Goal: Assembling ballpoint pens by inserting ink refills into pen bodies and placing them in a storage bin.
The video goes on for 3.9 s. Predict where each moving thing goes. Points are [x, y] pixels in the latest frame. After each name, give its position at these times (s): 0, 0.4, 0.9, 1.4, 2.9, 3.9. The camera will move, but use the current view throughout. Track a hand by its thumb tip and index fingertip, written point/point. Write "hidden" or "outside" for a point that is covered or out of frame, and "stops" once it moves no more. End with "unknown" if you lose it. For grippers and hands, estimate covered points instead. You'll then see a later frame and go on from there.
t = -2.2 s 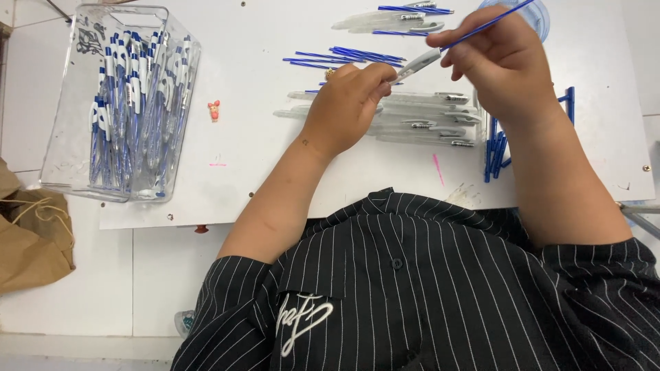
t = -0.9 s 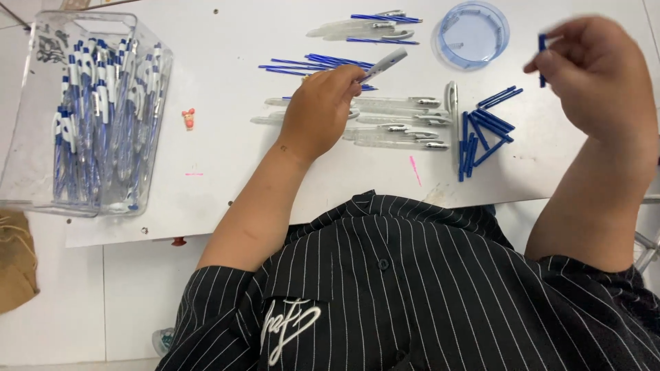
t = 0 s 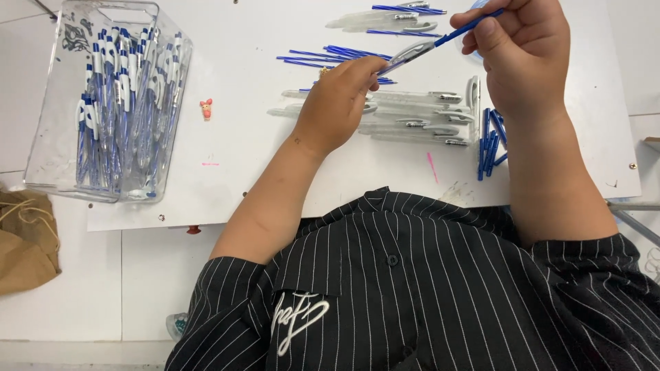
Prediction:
clear pen body with white clip: [392, 64] [394, 65] [393, 71] [394, 70] [394, 73] [79, 97]
blue pen plunger tube: [468, 27] [446, 40] [436, 53] [437, 52] [418, 64] hidden
left hand: [363, 82]/[384, 69] [365, 86]/[385, 73] [371, 83]/[380, 79] [372, 81]/[380, 74] [374, 81]/[381, 80] [76, 105]/[69, 84]
right hand: [481, 20]/[489, 11] [452, 35]/[458, 24] [458, 28]/[451, 55] [472, 5]/[455, 75] [445, 46]/[443, 62] [502, 7]/[497, 22]

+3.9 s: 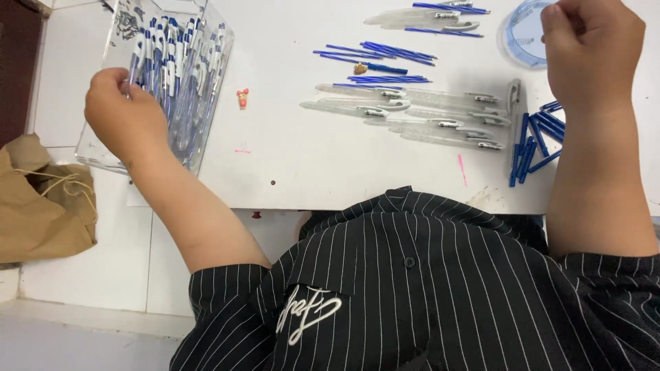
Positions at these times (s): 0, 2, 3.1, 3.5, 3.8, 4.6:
clear pen body with white clip: [132, 82] [133, 117] stops
clear pen body with white clip: [454, 98] [464, 84] [464, 53] [430, 36] [423, 30] [400, 30]
left hand: [127, 90]/[123, 71] [402, 85]/[426, 85] [409, 71]/[426, 65] [405, 58]/[414, 49] [400, 52]/[408, 38] [385, 41]/[393, 28]
right hand: [555, 11]/[547, 27] [549, 33]/[559, 19] [516, 34]/[509, 22] [563, 94]/[551, 88] [542, 80]/[535, 71] [496, 55]/[483, 58]

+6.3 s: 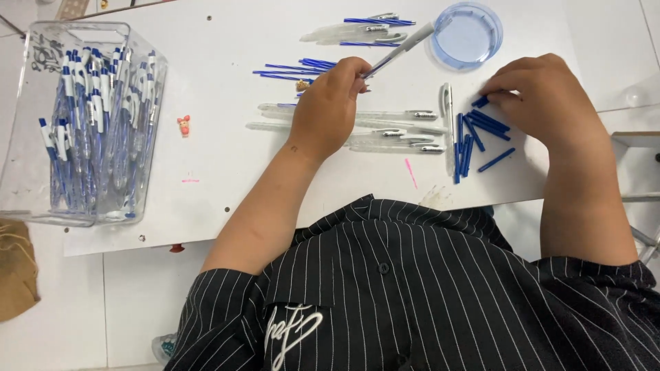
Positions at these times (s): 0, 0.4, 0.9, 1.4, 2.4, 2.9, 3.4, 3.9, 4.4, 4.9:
blue pen plunger tube: [489, 98] [484, 73] [464, 10] [459, 16] [452, 21] [455, 18] [456, 24] [455, 30] [431, 40] [421, 50]
right hand: [497, 97]/[484, 94] [487, 74]/[477, 75] outside [463, 10]/outside [468, 9]/outside [473, 4]/outside [460, 27]/[447, 34] [467, 26]/[449, 25] [454, 25]/[432, 31] [445, 34]/[439, 40]

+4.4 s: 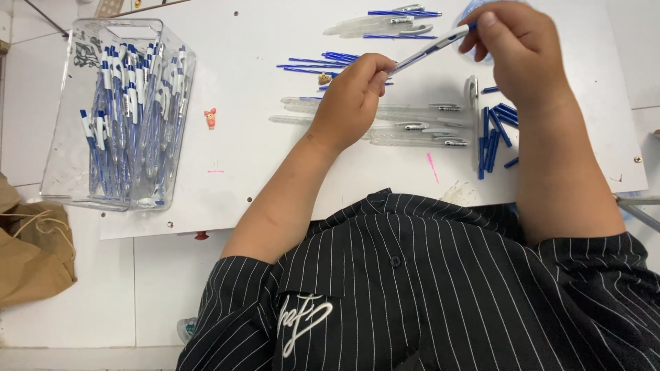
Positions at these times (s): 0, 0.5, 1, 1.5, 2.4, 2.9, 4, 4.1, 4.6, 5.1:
clear pen body with white clip: [425, 53] [423, 56] [155, 34] hidden hidden hidden hidden hidden hidden hidden
blue pen plunger tube: [459, 33] [448, 43] hidden hidden hidden hidden hidden hidden hidden hidden
clear pen body with white clip: hidden hidden [323, 101] [323, 101] [322, 109] [377, 78] [374, 57] [367, 50] [365, 52] [370, 58]
thin blue ink refill: hidden hidden [361, 83] [361, 83] [361, 83] [361, 83] [361, 83] [361, 83] [361, 83] [382, 82]
left hand: [379, 77]/[391, 72] [380, 80]/[390, 75] [149, 49]/[152, 32] [89, 106]/[77, 100] [320, 111]/[323, 106] [372, 83]/[372, 78] [365, 67]/[371, 63] [355, 62]/[364, 58] [354, 62]/[362, 58] [360, 67]/[366, 63]
right hand: [484, 17]/[461, 24] [475, 26]/[468, 32] outside outside/[513, 7] [496, 14]/[493, 10] [489, 29]/[485, 31] [422, 45]/[417, 22] [393, 79]/[387, 49] [391, 94]/[381, 78] [404, 77]/[403, 70]

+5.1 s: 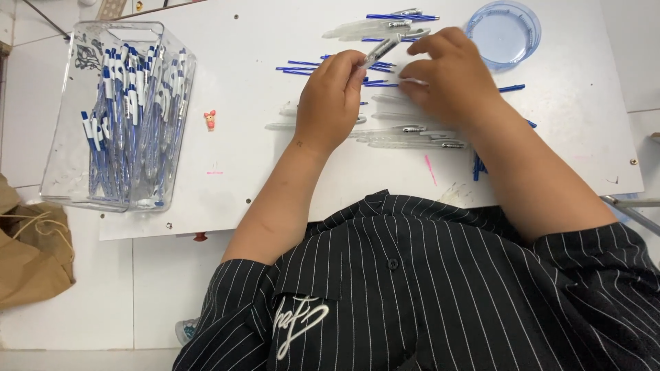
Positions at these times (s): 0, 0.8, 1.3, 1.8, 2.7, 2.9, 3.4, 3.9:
clear pen body with white clip: [368, 62] [367, 56] [382, 76] [377, 74] [392, 87] [389, 85] [389, 84] [392, 89]
thin blue ink refill: [379, 86] [448, 32] [464, 25] [385, 69] hidden hidden hidden hidden
blue pen plunger tube: [508, 89] [508, 89] [508, 89] [508, 89] [459, 44] [450, 46] [414, 69] [410, 77]
left hand: [358, 71]/[364, 67] [368, 74]/[361, 61] [378, 88]/[377, 76] [374, 84]/[374, 73] [386, 97]/[387, 85] [385, 95]/[386, 83] [380, 94]/[382, 84] [383, 98]/[383, 90]
right hand: [402, 81]/[401, 74] [452, 36]/[448, 29] [486, 16]/outside [467, 56]/[470, 46] [472, 34]/[477, 21] [458, 44]/[469, 28] [430, 63]/[424, 55] [429, 53]/[431, 88]

